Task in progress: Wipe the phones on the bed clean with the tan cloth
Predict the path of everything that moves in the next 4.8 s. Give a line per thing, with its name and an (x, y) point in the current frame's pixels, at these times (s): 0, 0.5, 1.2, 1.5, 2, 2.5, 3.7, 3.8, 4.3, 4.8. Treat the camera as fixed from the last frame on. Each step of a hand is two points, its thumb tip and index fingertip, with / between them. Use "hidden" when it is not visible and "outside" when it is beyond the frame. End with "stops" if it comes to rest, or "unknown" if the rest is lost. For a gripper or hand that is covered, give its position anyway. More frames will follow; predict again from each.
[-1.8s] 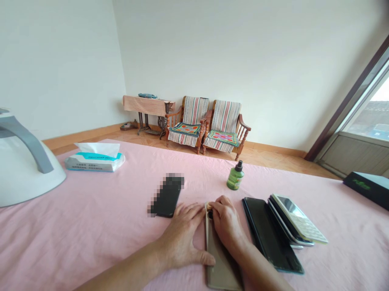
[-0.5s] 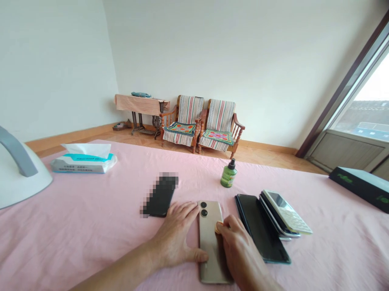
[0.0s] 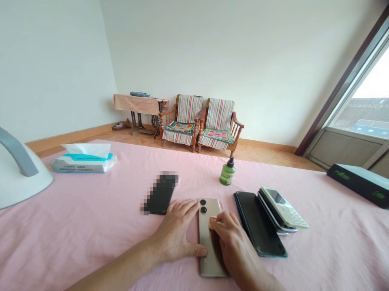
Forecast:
tan cloth: (213, 222) (209, 220) (203, 220) (201, 242) (208, 266) (222, 268) (205, 238) (207, 227) (208, 235) (209, 231)
left hand: (209, 261)/(203, 206) (210, 261)/(204, 207) (203, 267)/(203, 207) (201, 268)/(203, 207) (202, 272)/(203, 207) (201, 276)/(204, 207) stops
right hand: (219, 229)/(210, 237) (217, 226)/(207, 233) (213, 227)/(202, 235) (214, 246)/(199, 252) (217, 273)/(204, 276) (229, 273)/(215, 278) (212, 240)/(202, 245) (214, 236)/(204, 241) (214, 234)/(207, 244) (215, 232)/(207, 241)

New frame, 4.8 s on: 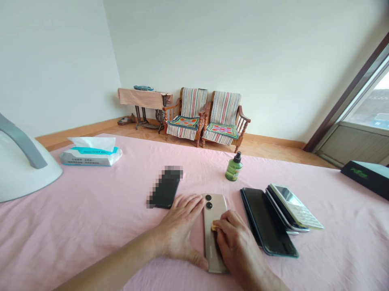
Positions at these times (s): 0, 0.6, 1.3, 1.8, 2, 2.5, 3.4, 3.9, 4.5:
tan cloth: (215, 226) (205, 211) (205, 211) (215, 217) (233, 205) (218, 203) (214, 213) (224, 213) (239, 255)
gold-backed smartphone: (216, 230) (216, 230) (216, 230) (216, 230) (216, 230) (216, 230) (216, 230) (216, 230) (224, 233)
left hand: (206, 271)/(208, 201) (205, 271)/(207, 201) (206, 269)/(207, 201) (205, 269)/(206, 201) (207, 270)/(207, 201) (224, 290)/(219, 225) (221, 286)/(220, 225) (223, 288)/(220, 226) (222, 286)/(221, 241)
right hand: (221, 228)/(213, 237) (213, 215)/(204, 221) (214, 215)/(204, 222) (222, 217)/(213, 225) (237, 209)/(227, 209) (224, 204)/(217, 212) (221, 211)/(214, 220) (229, 214)/(222, 223) (232, 251)/(226, 259)

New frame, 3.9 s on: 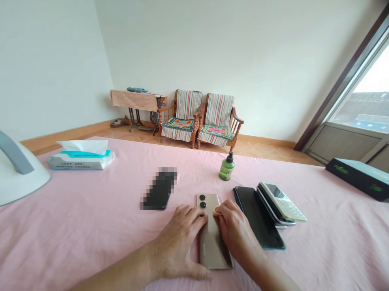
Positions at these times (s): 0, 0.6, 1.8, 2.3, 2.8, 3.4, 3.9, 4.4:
tan cloth: (216, 212) (230, 251) (231, 194) (206, 216) (214, 203) (246, 242) (289, 261) (294, 263)
gold-backed smartphone: (212, 231) (213, 228) (208, 212) (211, 209) (209, 212) (205, 207) (247, 211) (257, 215)
left hand: (215, 284)/(213, 225) (214, 282)/(213, 239) (195, 227)/(198, 232) (196, 229)/(201, 233) (196, 226)/(199, 233) (200, 211)/(193, 219) (248, 218)/(240, 224) (263, 248)/(248, 240)
right hand: (222, 213)/(215, 222) (224, 248)/(218, 256) (229, 188)/(224, 187) (214, 223)/(204, 218) (222, 211)/(213, 207) (252, 246)/(241, 242) (289, 249)/(280, 238) (298, 251)/(289, 240)

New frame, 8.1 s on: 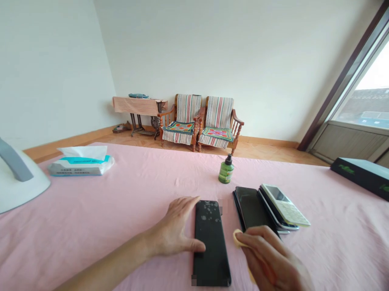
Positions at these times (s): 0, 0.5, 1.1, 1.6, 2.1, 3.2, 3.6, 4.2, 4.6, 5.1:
tan cloth: (239, 239) (211, 209) (209, 219) (205, 219) (204, 221) (208, 205) (205, 204) (197, 203) stops
black smartphone: (211, 241) (201, 243) stops
left hand: (203, 249)/(200, 200) (201, 272)/(201, 203) (201, 274)/(203, 211) (203, 271)/(202, 214) (202, 269)/(201, 216) (204, 270)/(201, 217) (203, 272)/(201, 217) (204, 270)/(202, 216) (204, 270)/(203, 216) (203, 269)/(200, 219)
right hand: (241, 241)/(229, 235) (217, 212)/(211, 221) (217, 216)/(209, 224) (212, 221)/(203, 227) (209, 223)/(201, 230) (213, 207)/(204, 212) (210, 207)/(200, 212) (204, 206)/(196, 213) (203, 208)/(194, 212) (204, 211)/(195, 214)

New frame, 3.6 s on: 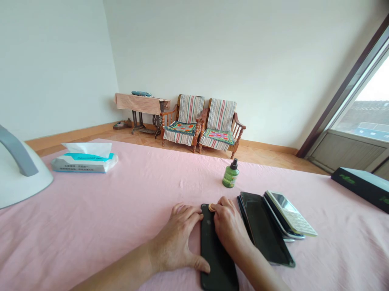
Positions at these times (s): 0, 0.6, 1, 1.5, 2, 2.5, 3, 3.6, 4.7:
tan cloth: (211, 208) (203, 206) (204, 206) (204, 205) (203, 214) (203, 206) (201, 207) (212, 207) (216, 206)
left hand: (212, 277)/(208, 221) (213, 276)/(209, 220) (213, 275)/(210, 220) (212, 274)/(207, 223) (210, 273)/(203, 227) (212, 271)/(201, 225) (210, 270)/(204, 211) (211, 271)/(205, 213) (212, 270)/(207, 217)
right hand: (216, 211)/(206, 215) (210, 210)/(202, 216) (209, 212)/(201, 215) (210, 215)/(201, 217) (207, 218)/(199, 222) (208, 214)/(201, 220) (209, 216)/(198, 217) (219, 214)/(209, 215) (221, 212)/(211, 212)

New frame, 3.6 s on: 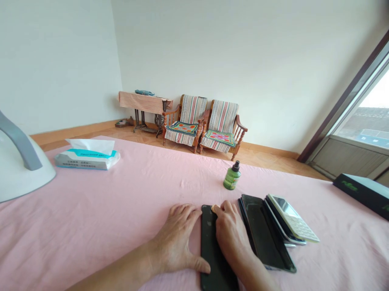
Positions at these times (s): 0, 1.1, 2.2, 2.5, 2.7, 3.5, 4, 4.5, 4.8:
left hand: (212, 273)/(206, 214) (212, 272)/(208, 218) (215, 273)/(208, 223) stops
right hand: (220, 215)/(210, 216) (222, 214)/(212, 213) (221, 215)/(211, 217) (220, 214)/(211, 215) (221, 216)/(210, 216) (221, 216)/(210, 215) (228, 214)/(218, 215) (226, 217)/(217, 222) (225, 225)/(213, 228)

